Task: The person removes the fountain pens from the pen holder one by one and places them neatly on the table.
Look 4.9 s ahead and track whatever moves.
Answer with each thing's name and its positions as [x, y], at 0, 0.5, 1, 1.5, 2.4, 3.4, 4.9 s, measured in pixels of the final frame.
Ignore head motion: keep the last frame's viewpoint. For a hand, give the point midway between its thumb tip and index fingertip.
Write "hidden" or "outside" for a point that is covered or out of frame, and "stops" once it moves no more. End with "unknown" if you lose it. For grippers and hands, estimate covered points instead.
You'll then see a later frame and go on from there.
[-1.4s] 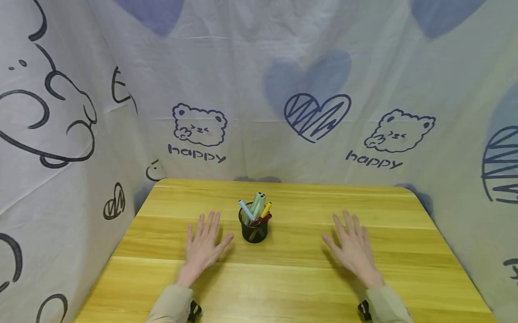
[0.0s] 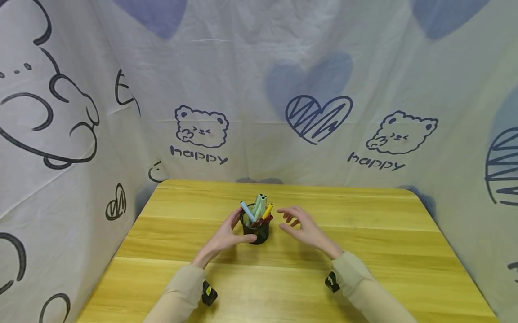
dark red fountain pen: [263, 223] [263, 223] [264, 224] [264, 224] [271, 219] [295, 213] [313, 229]
right hand: [276, 215] [270, 216] [264, 217] [264, 217] [278, 207] [306, 202] [308, 216]

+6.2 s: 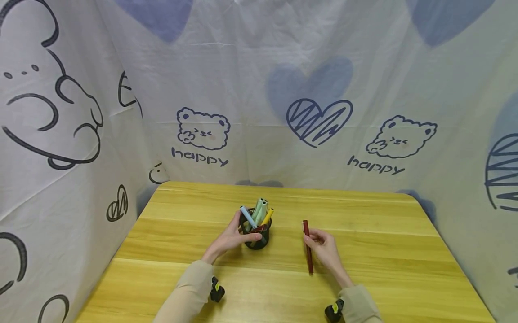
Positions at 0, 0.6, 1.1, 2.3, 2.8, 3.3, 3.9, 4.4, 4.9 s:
dark red fountain pen: [308, 247] [302, 254] [301, 257] [299, 256] [298, 255] [298, 255] [300, 263] stops
right hand: [300, 230] [296, 236] [295, 240] [293, 239] [293, 239] [293, 238] [281, 228] [265, 223] [262, 223]

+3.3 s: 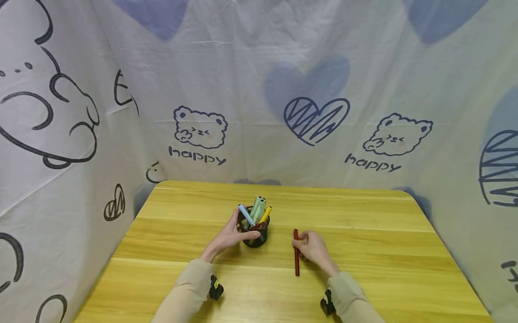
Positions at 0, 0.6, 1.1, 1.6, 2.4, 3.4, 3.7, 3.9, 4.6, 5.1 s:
dark red fountain pen: [257, 227] [257, 227] [257, 227] [257, 227] [257, 227] [259, 226] [261, 224] [265, 223] [281, 220] [291, 225]
right hand: [291, 236] [280, 226] [263, 221] [260, 221] [258, 222] [268, 216] [273, 214] [278, 213] [295, 210] [298, 217]

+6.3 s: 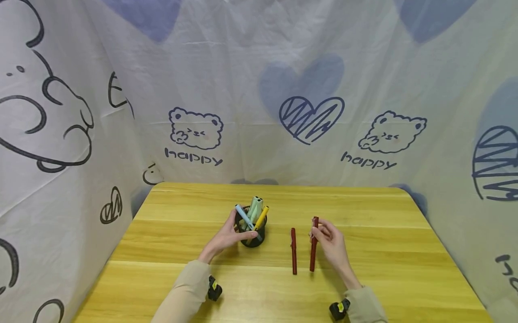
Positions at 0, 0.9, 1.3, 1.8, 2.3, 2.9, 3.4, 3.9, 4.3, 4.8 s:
dark red fountain pen: [314, 244] [308, 254] [307, 254] stops
right hand: [309, 221] [303, 231] [301, 232] [300, 233] [299, 234] [299, 233] [299, 233] [292, 222] [272, 214] [263, 212]

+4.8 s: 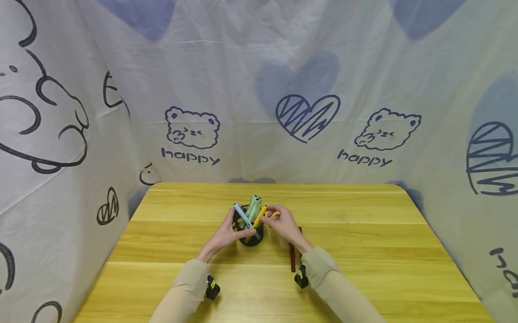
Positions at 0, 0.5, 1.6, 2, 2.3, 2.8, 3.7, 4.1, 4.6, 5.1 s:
yellow fountain pen: [259, 218] [259, 220] [264, 218] [272, 215] [278, 213] [290, 214] [311, 223] [316, 231] [319, 239] [317, 246]
right hand: [261, 211] [259, 210] [269, 205] [278, 204] [284, 204] [298, 204] [315, 210] [313, 213] [313, 221] [311, 230]

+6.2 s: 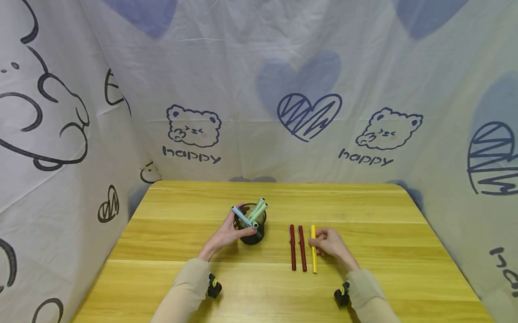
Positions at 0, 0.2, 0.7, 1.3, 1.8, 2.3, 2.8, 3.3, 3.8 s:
right hand: [307, 237] [307, 237] [307, 236] [307, 236] [307, 236] [307, 236] [300, 225] [258, 222] [253, 221]

